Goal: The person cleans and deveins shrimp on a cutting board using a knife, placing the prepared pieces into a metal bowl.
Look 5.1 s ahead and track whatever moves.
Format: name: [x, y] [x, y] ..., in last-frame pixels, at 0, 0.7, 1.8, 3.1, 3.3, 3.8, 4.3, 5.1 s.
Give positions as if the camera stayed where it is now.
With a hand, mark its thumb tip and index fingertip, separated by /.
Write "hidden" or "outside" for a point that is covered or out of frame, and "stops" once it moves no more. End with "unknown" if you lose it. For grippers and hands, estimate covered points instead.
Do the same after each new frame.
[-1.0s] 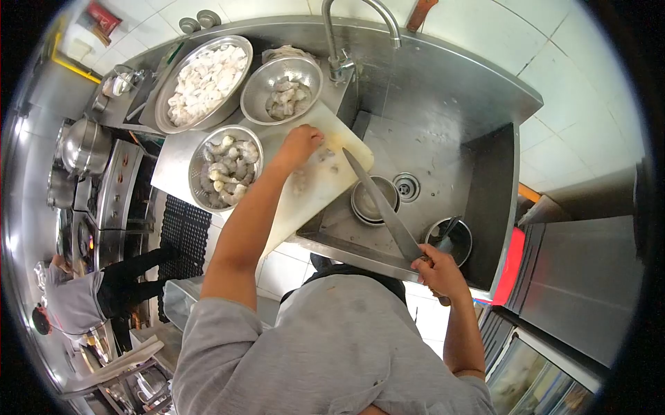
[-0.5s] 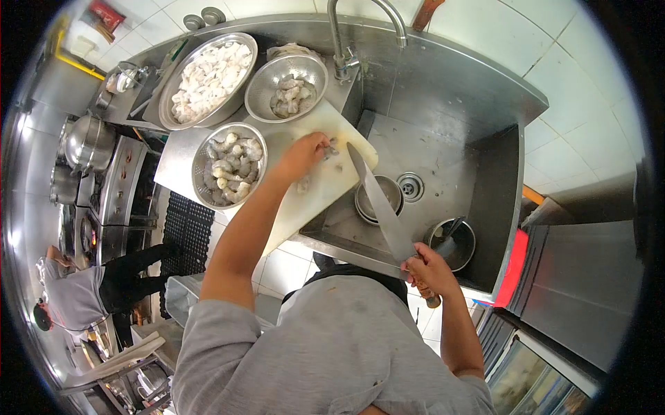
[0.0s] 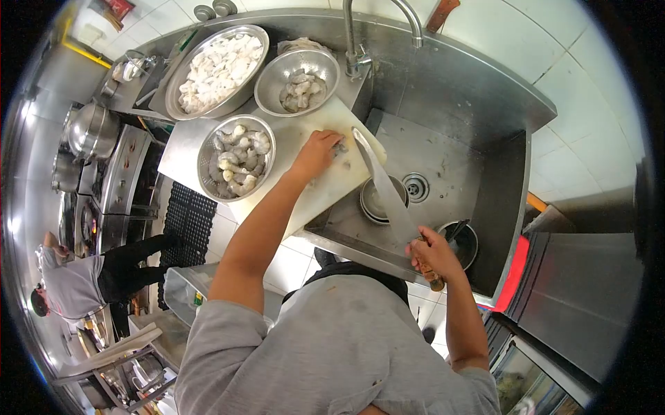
large knife with wooden handle: [401, 219] [386, 222] [194, 336] [379, 241] [377, 244] [374, 236] [369, 230] [388, 254]
clump of dark shrimp veins and scraps: [339, 148] [339, 153] [188, 344] hidden hidden hidden hidden hidden
left hand: [330, 148]/[341, 136] [337, 164]/[336, 147] [201, 343]/[193, 339] [311, 175]/[307, 170] [304, 176]/[304, 169] [308, 185]/[305, 174] [306, 179]/[305, 170] [314, 158]/[317, 146]
right hand: [413, 243]/[409, 234] [400, 243]/[393, 237] [196, 332]/[203, 331] [383, 271]/[394, 266] [385, 271]/[391, 251] [383, 262]/[388, 239] [395, 263]/[387, 232] [404, 291]/[408, 258]

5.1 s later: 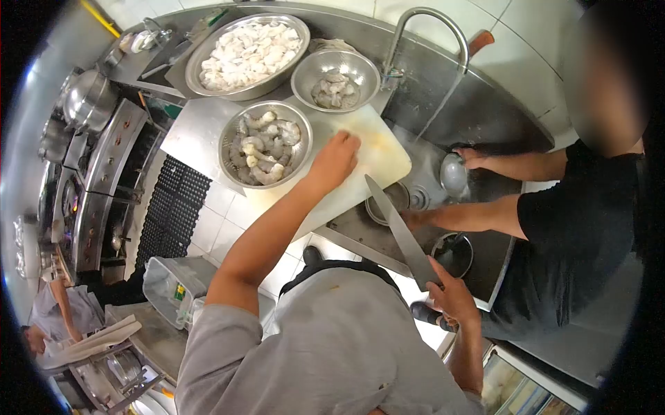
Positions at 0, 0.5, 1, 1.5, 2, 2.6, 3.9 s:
large knife with wooden handle: [414, 254] [394, 253] [371, 247] [388, 246] [403, 230] [400, 220] [426, 250]
left hand: [352, 157]/[357, 145] [275, 160]/[271, 154] [287, 154]/[290, 141] [333, 186]/[333, 172] [333, 174]/[334, 163] [334, 176]/[337, 164] [352, 166]/[356, 161]
right hand: [428, 288]/[431, 258] [409, 282]/[410, 253] [380, 282]/[386, 256] [397, 277]/[403, 249] [417, 259]/[418, 228] [430, 251]/[415, 219] [436, 286]/[443, 260]

